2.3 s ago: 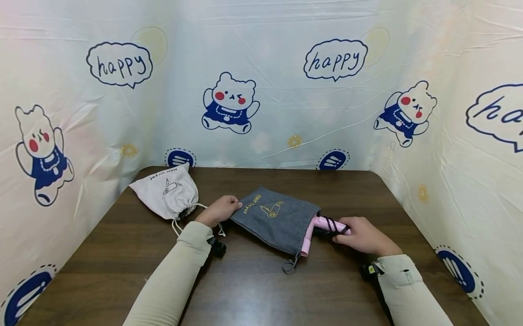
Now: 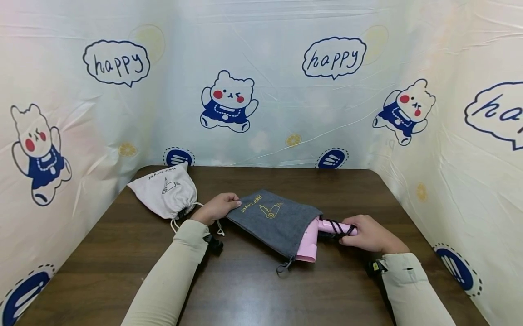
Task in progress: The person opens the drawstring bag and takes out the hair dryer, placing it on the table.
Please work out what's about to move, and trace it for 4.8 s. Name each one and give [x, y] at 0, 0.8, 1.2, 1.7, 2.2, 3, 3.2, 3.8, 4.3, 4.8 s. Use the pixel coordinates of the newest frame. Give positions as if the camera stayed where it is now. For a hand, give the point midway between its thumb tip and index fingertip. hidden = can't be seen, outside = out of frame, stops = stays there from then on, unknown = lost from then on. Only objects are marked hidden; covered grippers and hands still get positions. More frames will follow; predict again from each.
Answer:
pink hair dryer: [323, 225] [322, 228] [322, 230] [325, 231] [329, 228] [337, 221] [338, 219] [342, 212] [346, 205] [350, 200]
right hand: [333, 239] [336, 240] [336, 241] [339, 243] [344, 241] [352, 236] [354, 235] [358, 229] [359, 225] [361, 222]

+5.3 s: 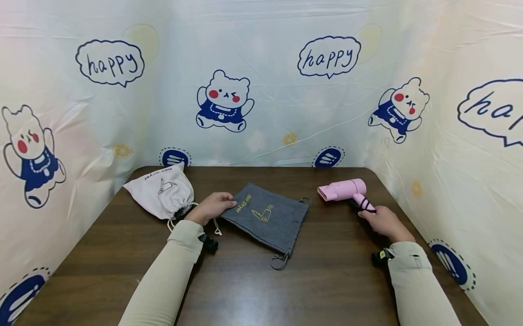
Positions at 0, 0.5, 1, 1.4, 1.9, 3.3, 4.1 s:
pink hair dryer: [351, 194] [351, 191] [351, 189] [350, 185] stops
left hand: [228, 204] [227, 205] [228, 206] [228, 206] [228, 206] [231, 206] [244, 226]
right hand: [357, 218] [354, 214] [353, 212] [352, 209] [352, 208] [333, 196] [278, 226]

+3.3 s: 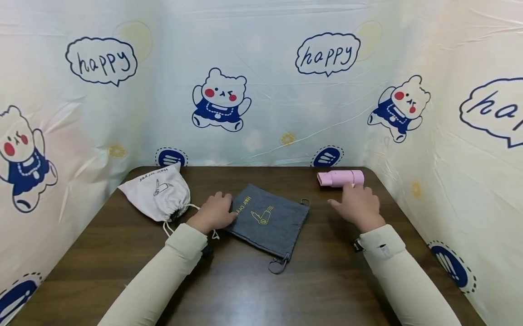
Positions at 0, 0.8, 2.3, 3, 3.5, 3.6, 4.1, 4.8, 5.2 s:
gray drawstring bag: [267, 219] [266, 219] [276, 216] [285, 214] [292, 212] [293, 212] [300, 211] [306, 210] [308, 210]
left hand: [227, 208] [241, 228] [251, 231] [260, 228] [267, 226] [269, 226] [275, 225] [280, 223] [283, 222]
right hand: [332, 197] [276, 228] [286, 231] [294, 230] [301, 228] [302, 227] [308, 227] [314, 224] [316, 224]

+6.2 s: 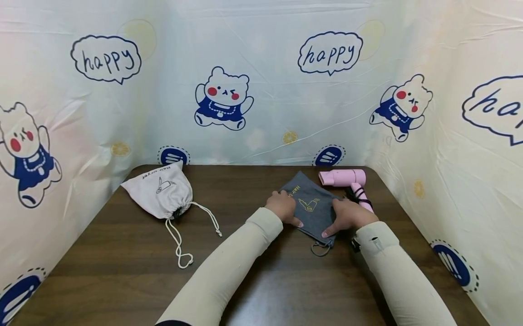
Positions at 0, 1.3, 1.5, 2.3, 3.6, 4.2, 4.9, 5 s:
left hand: [288, 218] [290, 216] [290, 216] [269, 206] [217, 204] [198, 198] [173, 189] [167, 188]
right hand: [320, 220] [322, 219] [321, 220] [301, 208] [242, 211] [228, 216] [218, 219] [217, 219]

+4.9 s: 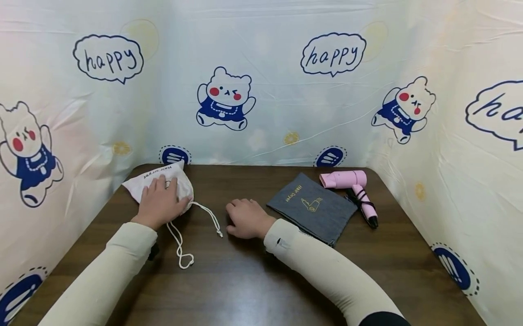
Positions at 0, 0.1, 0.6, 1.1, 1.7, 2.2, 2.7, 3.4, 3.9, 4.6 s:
white drawstring bag: [163, 189] [163, 189] [163, 190] [163, 190] [163, 189] [165, 188] [170, 188] [176, 189] [179, 190] [191, 192]
left hand: [174, 189] [169, 188] [150, 188] [155, 191] [157, 194] [160, 196] [166, 199] [173, 202] [176, 203] [186, 206]
right hand: [219, 219] [218, 219] [211, 220] [202, 215] [186, 205] [177, 202] [179, 200] [185, 208] [189, 207] [199, 213]

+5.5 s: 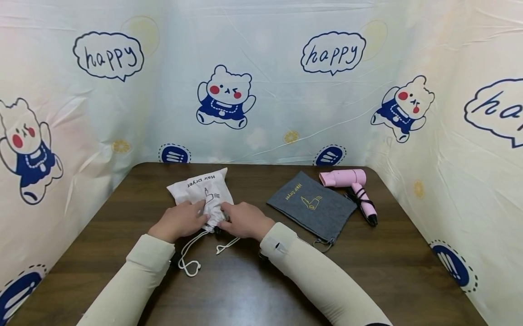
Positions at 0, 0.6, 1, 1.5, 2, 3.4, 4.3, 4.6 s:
white drawstring bag: [204, 196] [213, 199] [219, 203] [225, 204] [231, 207] stops
left hand: [198, 209] [208, 214] [213, 216] [219, 219] [224, 224] [225, 247] stops
right hand: [212, 220] [221, 224] [226, 227] [233, 231] [240, 236] [240, 235] [243, 237] [246, 237]

